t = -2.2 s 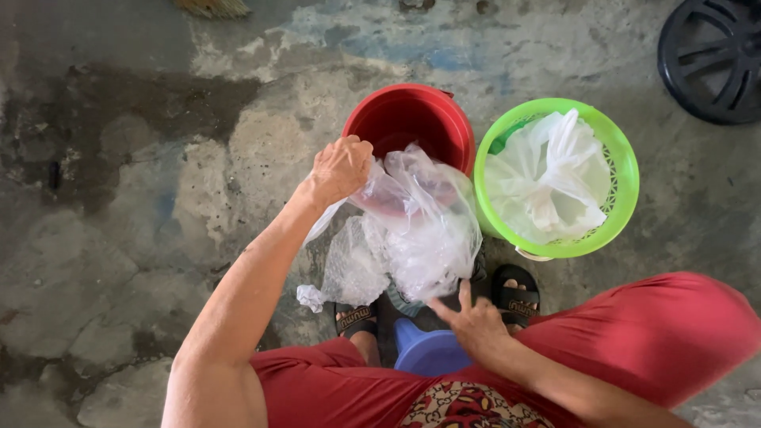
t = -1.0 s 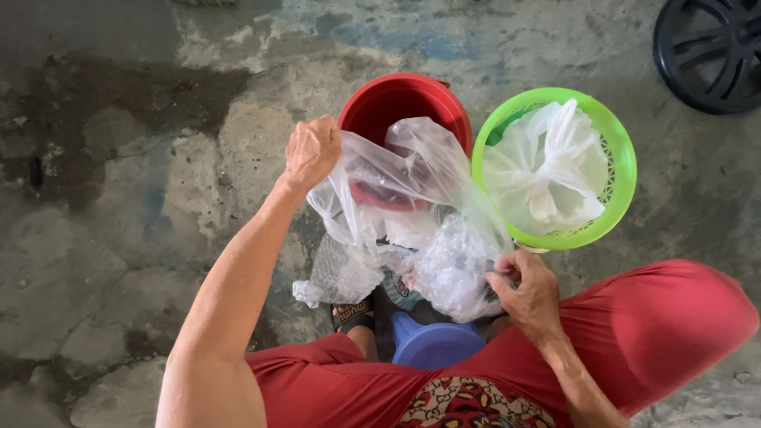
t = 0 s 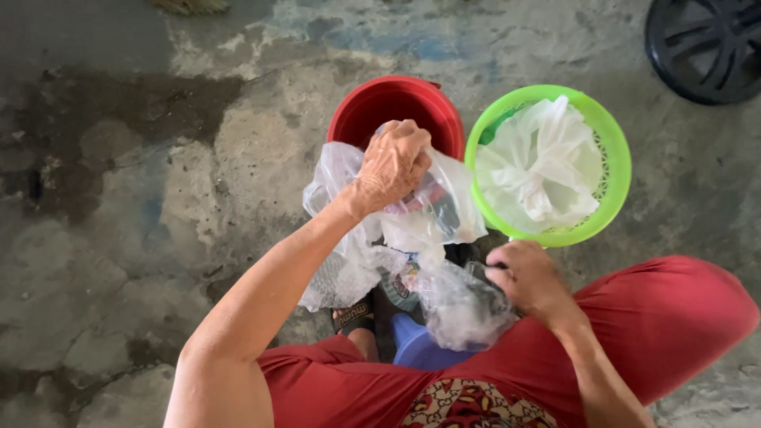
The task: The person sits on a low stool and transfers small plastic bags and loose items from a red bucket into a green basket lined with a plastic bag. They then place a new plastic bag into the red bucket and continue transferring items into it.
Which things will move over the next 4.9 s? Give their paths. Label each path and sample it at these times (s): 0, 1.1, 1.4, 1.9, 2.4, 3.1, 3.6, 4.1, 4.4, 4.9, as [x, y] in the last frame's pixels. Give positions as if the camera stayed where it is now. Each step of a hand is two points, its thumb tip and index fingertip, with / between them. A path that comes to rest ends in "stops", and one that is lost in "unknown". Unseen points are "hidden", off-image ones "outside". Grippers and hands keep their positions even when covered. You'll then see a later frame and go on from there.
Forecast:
large translucent plastic liner bag: [404, 190] [419, 137] [432, 138] [433, 133] [428, 120] [400, 137] [402, 150] [396, 140] [392, 148] [396, 158]
left hand: [425, 156]/[420, 153] [401, 182]/[395, 167] [439, 170]/[442, 171] [454, 141]/[465, 140] [419, 151]/[427, 130] [380, 179]/[370, 136] [355, 177]/[344, 138] [347, 138]/[333, 102] [342, 135]/[324, 111] [342, 149]/[329, 141]
right hand: [489, 275]/[490, 266] [522, 63]/[507, 39] [499, 105]/[489, 85] [514, 96]/[502, 70] [515, 87]/[506, 60] [419, 131]/[411, 87] [441, 109]/[440, 86] [434, 84]/[434, 79] [430, 79]/[429, 76] [456, 113]/[464, 104]

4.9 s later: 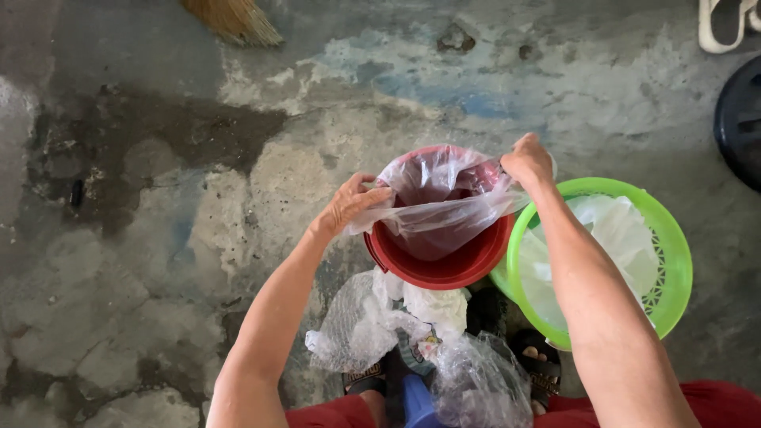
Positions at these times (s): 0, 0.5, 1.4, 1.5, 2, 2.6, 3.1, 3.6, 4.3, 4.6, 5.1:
large translucent plastic liner bag: [440, 202] [436, 188] [445, 182] [443, 186] [432, 193] [437, 206] [437, 210] [435, 206] [446, 203] [447, 197] [442, 202]
green basket holding a tied white bag: [599, 264] [599, 264] [599, 264] [599, 264] [599, 264] [599, 264] [599, 264] [599, 264] [599, 264] [586, 228] [624, 238]
left hand: [390, 191]/[375, 177] [386, 200]/[372, 188] [387, 187]/[377, 199] [388, 190]/[375, 200] [392, 187]/[375, 191] [386, 184]/[372, 187] [381, 193]/[372, 191] [380, 194]/[374, 190] [500, 249]/[489, 228] [488, 246]/[502, 211] [477, 256]/[511, 227]
right hand: [509, 162]/[518, 154] [541, 127]/[536, 135] [553, 123]/[549, 123] [560, 127]/[547, 125] [447, 177]/[452, 157] [420, 286]/[416, 277] [451, 295]/[445, 280] [473, 292]/[471, 280] [670, 260]/[674, 237] [666, 252]/[688, 246] [705, 261]/[724, 249]

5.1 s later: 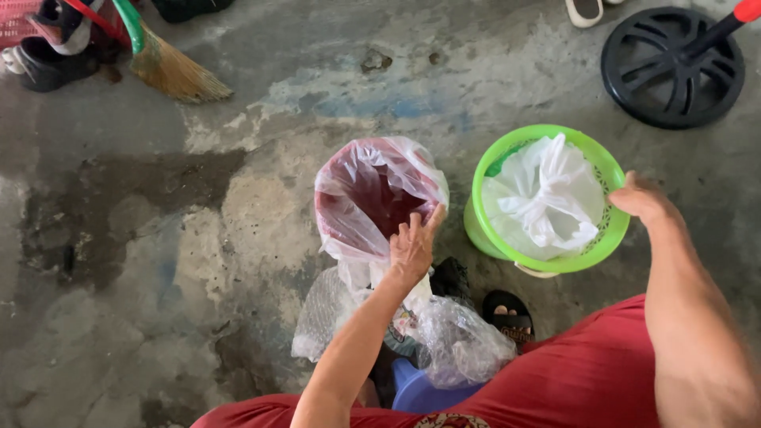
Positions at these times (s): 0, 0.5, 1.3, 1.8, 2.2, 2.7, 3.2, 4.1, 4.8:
large translucent plastic liner bag: [379, 197] [376, 199] [385, 201] [381, 196] [396, 197] [392, 197] [395, 244] [385, 198] [377, 201]
crumpled clear plastic bag: [461, 342] [461, 342] [461, 342] [461, 342] [461, 342] [461, 342] [461, 342] [461, 342] [439, 348]
left hand: [422, 239]/[442, 205] [427, 243]/[442, 212] [431, 241]/[440, 201] [378, 265]/[380, 246] [361, 262]/[366, 244] [393, 225]/[392, 222] [386, 263]/[386, 267] [387, 228]/[377, 234] [388, 309]/[389, 295]
right hand: [615, 199]/[629, 185] [433, 184]/[419, 175] [447, 239]/[440, 235] [415, 195]/[415, 163] [445, 222]/[450, 186] [409, 201]/[396, 195] [383, 222]/[389, 221] [376, 205]/[374, 200] [453, 326]/[450, 317]

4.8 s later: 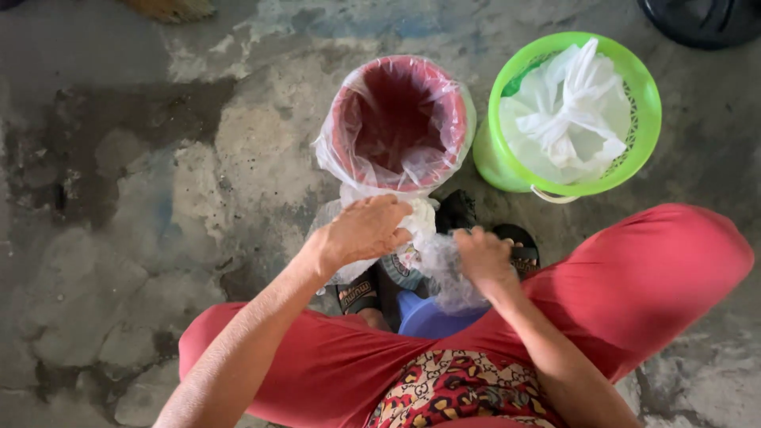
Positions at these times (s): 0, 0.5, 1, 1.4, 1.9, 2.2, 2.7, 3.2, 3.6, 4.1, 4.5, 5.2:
crumpled clear plastic bag: [449, 271] [427, 145] [386, 88] [382, 132] [365, 132] [365, 132] [365, 132] [365, 132] hidden hidden hidden hidden
black plastic bag: [455, 213] [455, 213] [455, 213] [455, 213] [455, 213] [455, 213] [457, 235] [406, 140] [408, 143] [417, 121] stops
bubble wrap sheet: [339, 247] [339, 247] [339, 247] [339, 247] [339, 247] [339, 247] [339, 247] [339, 247] [339, 247] [339, 247] [361, 249] [389, 179]
left hand: [402, 232]/[402, 218] [452, 160]/[428, 120] [384, 111]/[361, 78] [354, 160]/[324, 115] [357, 159]/[327, 114] [373, 156]/[357, 127] [352, 164]/[340, 149] [349, 174]/[339, 155] [346, 179]/[334, 147] [302, 203]/[290, 195] [299, 195]/[289, 182] [376, 177]/[371, 125]
right hand: [463, 251]/[460, 242] [444, 136]/[437, 114] [419, 110]/[418, 89] [388, 160]/[382, 155] [417, 151]/[413, 148] [452, 246]/[452, 199] [473, 240]/[466, 212] [423, 141]/[410, 116] [425, 140]/[414, 119] [354, 293]/[312, 263] [370, 237]/[354, 232] [377, 133]/[381, 104]

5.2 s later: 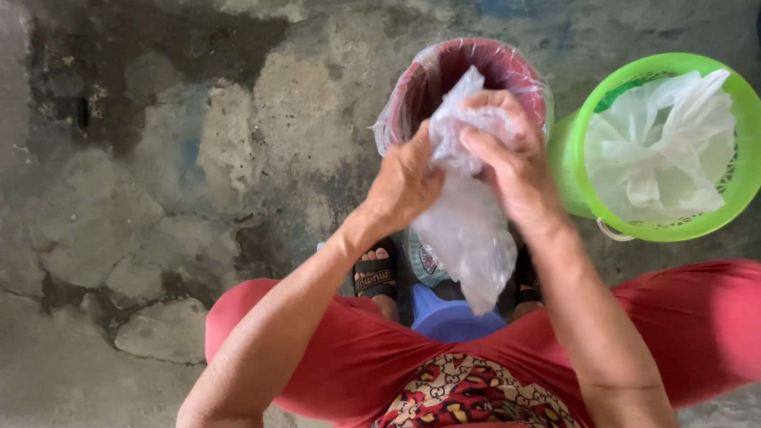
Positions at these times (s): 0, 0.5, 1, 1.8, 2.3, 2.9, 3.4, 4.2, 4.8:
bubble wrap sheet: [466, 190] [474, 137] [545, 69] [436, 101] [433, 106] [431, 111] [461, 88] [461, 88] [441, 85]
small crumpled white paper ball: [334, 252] [334, 252] [334, 252] [334, 252] [334, 252] [334, 252] [321, 236] [466, 110] [462, 145]
left hand: [440, 178]/[451, 120] [408, 107]/[417, 74] [431, 108]/[428, 56] [394, 152]/[398, 91] [395, 146]/[399, 86] [369, 151]/[346, 106] [344, 240]/[328, 231] [453, 148]/[457, 125] [458, 178]/[444, 169]
right hand: [466, 136]/[475, 103] [503, 155]/[493, 126] [543, 86]/[548, 82] [440, 121]/[446, 113] [439, 125]/[454, 108] [436, 129]/[434, 105] [518, 113]/[509, 106] [526, 125]/[520, 114] [450, 107]/[453, 106]

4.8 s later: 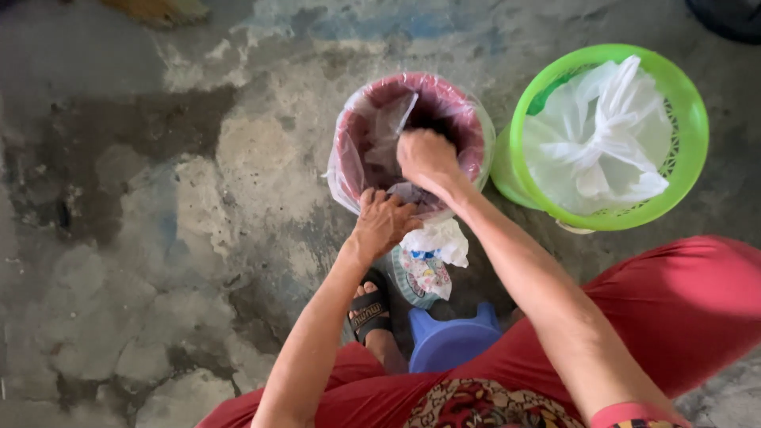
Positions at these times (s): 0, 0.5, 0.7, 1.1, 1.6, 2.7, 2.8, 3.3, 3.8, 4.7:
bubble wrap sheet: [388, 137] [401, 166] stops
white plastic bag with blue print: [438, 241] [438, 241] [421, 250] [445, 259] [461, 211] [411, 138] [411, 137] [407, 143] [429, 163] [429, 163]
teal printed plastic wrapper: [421, 276] [421, 276] [421, 276] [421, 276] [421, 276] [421, 276] [421, 276] [421, 276] [421, 276] [451, 326]
left hand: [423, 224]/[409, 215] [422, 232]/[410, 223] [420, 229]/[406, 223] [422, 220]/[410, 203] [464, 203]/[464, 178] [419, 249]/[419, 235] [418, 250]/[419, 237] [422, 247]/[418, 232] [406, 222]/[407, 207] [391, 220]/[389, 207]
right hand: [402, 154]/[406, 151] [434, 222]/[443, 223] [424, 260]/[434, 233] [470, 250]/[467, 238] [481, 195]/[479, 171] [435, 142]/[436, 134] [430, 144]/[431, 140] [437, 156]/[423, 122] [426, 220]/[420, 201] [494, 302]/[467, 299]

